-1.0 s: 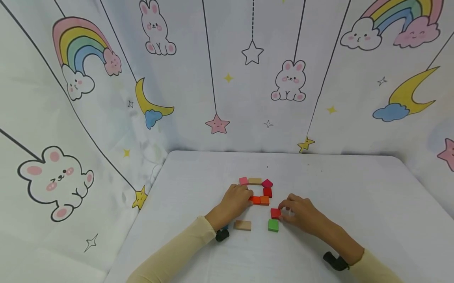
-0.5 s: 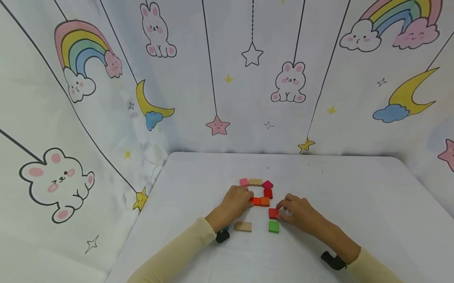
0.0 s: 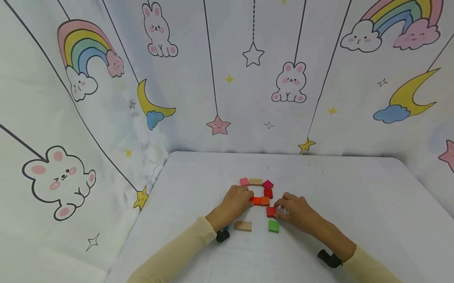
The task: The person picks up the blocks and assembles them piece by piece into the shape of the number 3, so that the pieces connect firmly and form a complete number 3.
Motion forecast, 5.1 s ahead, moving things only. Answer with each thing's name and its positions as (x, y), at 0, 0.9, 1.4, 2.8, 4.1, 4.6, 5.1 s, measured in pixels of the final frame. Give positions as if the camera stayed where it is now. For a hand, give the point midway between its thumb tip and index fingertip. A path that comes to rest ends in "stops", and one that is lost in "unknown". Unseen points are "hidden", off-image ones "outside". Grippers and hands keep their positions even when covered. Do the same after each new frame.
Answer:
right hand: (278, 216) (276, 213) (276, 213) (278, 230) (278, 229) stops

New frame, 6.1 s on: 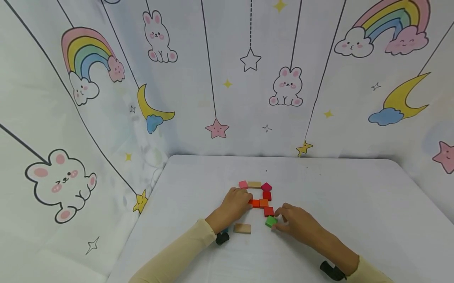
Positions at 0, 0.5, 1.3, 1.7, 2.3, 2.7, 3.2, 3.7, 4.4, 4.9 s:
plain wooden rectangular block: (243, 229) (243, 229) (243, 228) (243, 229) (249, 227) (252, 226) (255, 226) stops
right hand: (276, 227) (259, 226) (250, 234) (251, 234) (256, 233) (259, 232) (262, 232) stops

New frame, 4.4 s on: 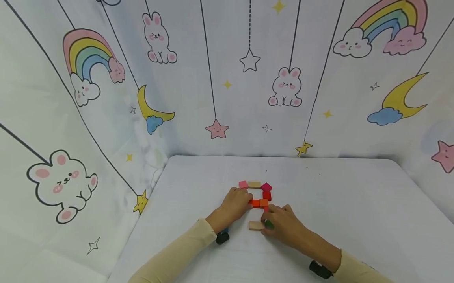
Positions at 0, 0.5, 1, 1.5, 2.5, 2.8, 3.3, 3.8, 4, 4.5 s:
blue square block: (226, 230) (226, 230) (226, 230) (226, 230) (226, 225) (226, 225) (232, 225) (238, 224) (240, 224) (243, 224)
right hand: (264, 231) (265, 231) (263, 230) (246, 228) (228, 231) (229, 231) (236, 230) (242, 229) (243, 228) (247, 229)

